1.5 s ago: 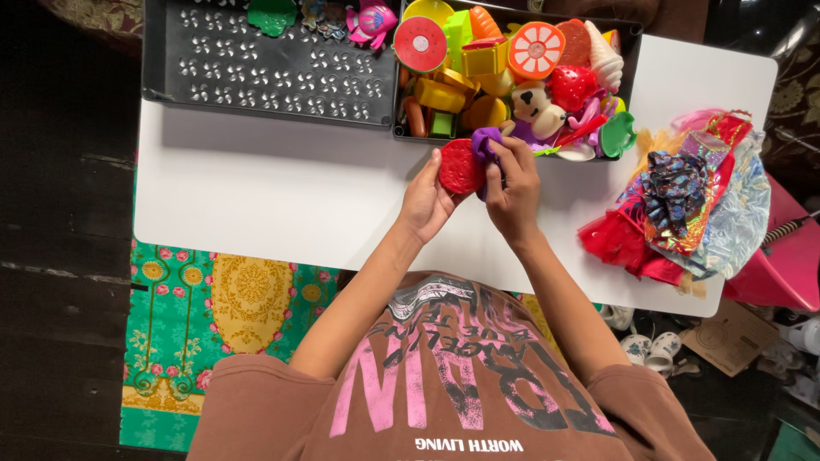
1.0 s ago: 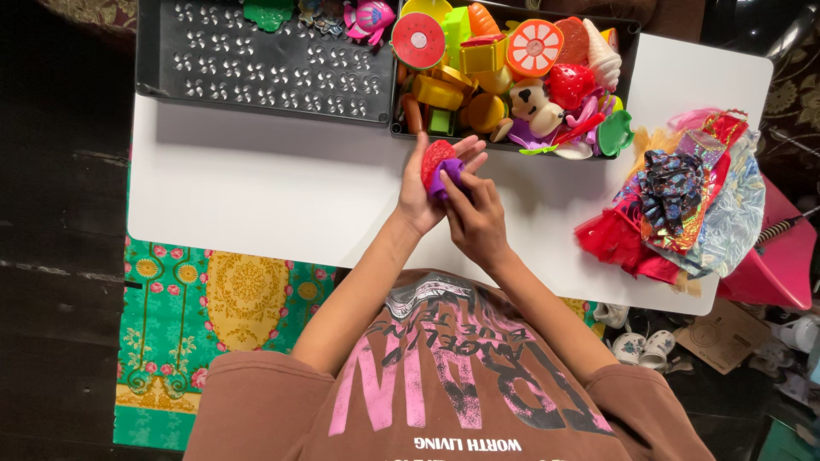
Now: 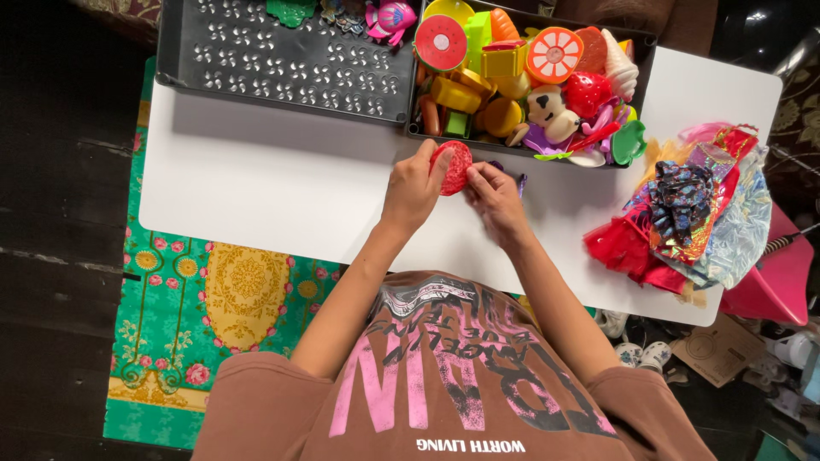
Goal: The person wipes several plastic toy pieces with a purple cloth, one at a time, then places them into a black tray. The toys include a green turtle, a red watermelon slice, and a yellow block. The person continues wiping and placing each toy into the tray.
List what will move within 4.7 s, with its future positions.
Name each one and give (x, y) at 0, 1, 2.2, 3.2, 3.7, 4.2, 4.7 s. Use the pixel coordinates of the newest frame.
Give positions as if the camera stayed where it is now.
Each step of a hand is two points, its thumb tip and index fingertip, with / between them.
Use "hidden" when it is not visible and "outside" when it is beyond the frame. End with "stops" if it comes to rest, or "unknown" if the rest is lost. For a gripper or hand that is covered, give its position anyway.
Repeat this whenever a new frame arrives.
round red textured toy slice: (451, 166) (458, 158) (462, 175) (491, 189) (450, 164) (389, 111) (337, 30)
left hand: (451, 148)/(437, 161) (432, 151)/(439, 132) (442, 151)/(443, 146) (477, 193)/(481, 189) (425, 138)/(436, 136) (374, 127)/(365, 106) (324, 55)/(318, 42)
right hand: (472, 168)/(462, 173) (467, 192)/(454, 169) (485, 168)/(471, 153) (513, 137)/(499, 170) (469, 164)/(457, 146) (417, 126)/(417, 98) (363, 62)/(368, 36)

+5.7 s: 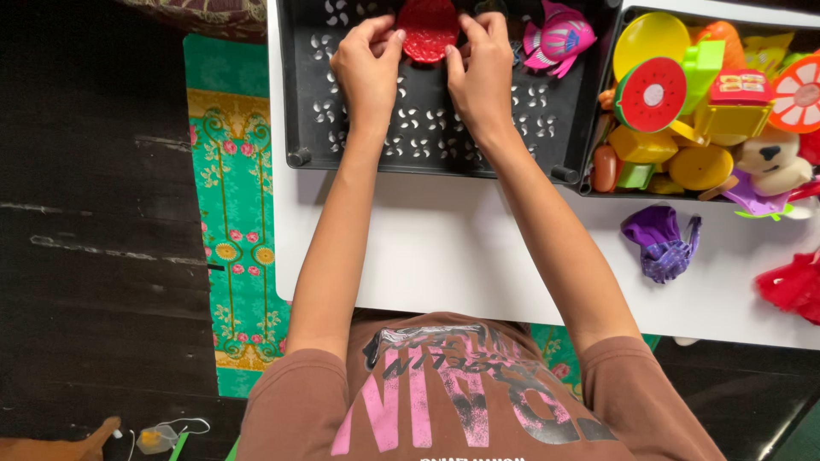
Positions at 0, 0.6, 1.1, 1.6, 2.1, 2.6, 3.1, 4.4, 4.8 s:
round red textured toy slice: (428, 28) (376, 74) stops
purple cloth: (661, 242) (661, 242) (661, 242) (661, 242) (599, 255) (584, 267) (597, 265) (576, 296) (596, 273)
yellow toy block: (642, 145) (642, 145) (629, 200) (592, 275) (535, 260) (540, 264) (552, 278) (538, 263) (578, 312)
left hand: (399, 31)/(388, 16) (522, 171)/(530, 155) (571, 207)/(564, 168) (559, 238)/(554, 204) (507, 243)/(504, 207) (512, 246)/(516, 213) (524, 253)/(529, 217) (523, 234)/(513, 206) (534, 255)/(547, 214)
right hand: (450, 44)/(460, 13) (641, 191)/(647, 176) (594, 194)/(627, 173) (585, 263)/(599, 243) (595, 262)/(598, 245) (559, 273)/(557, 263) (568, 277)/(564, 263) (572, 282)/(565, 263) (593, 269)/(593, 250)

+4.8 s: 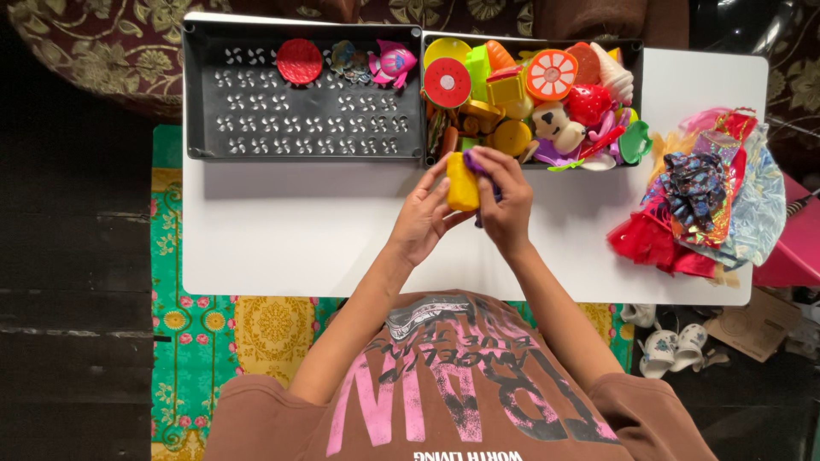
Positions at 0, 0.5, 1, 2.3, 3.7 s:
purple cloth: (477, 166) (468, 169) (463, 181) (499, 157) (487, 165)
left hand: (443, 181)/(450, 157) (439, 181)/(456, 168) (436, 171)/(458, 169) (466, 189)/(466, 169) (468, 195)/(460, 156)
right hand: (481, 174)/(473, 154) (481, 183)/(469, 163) (465, 204)/(455, 183) (494, 175)/(485, 155) (487, 182)/(474, 162)

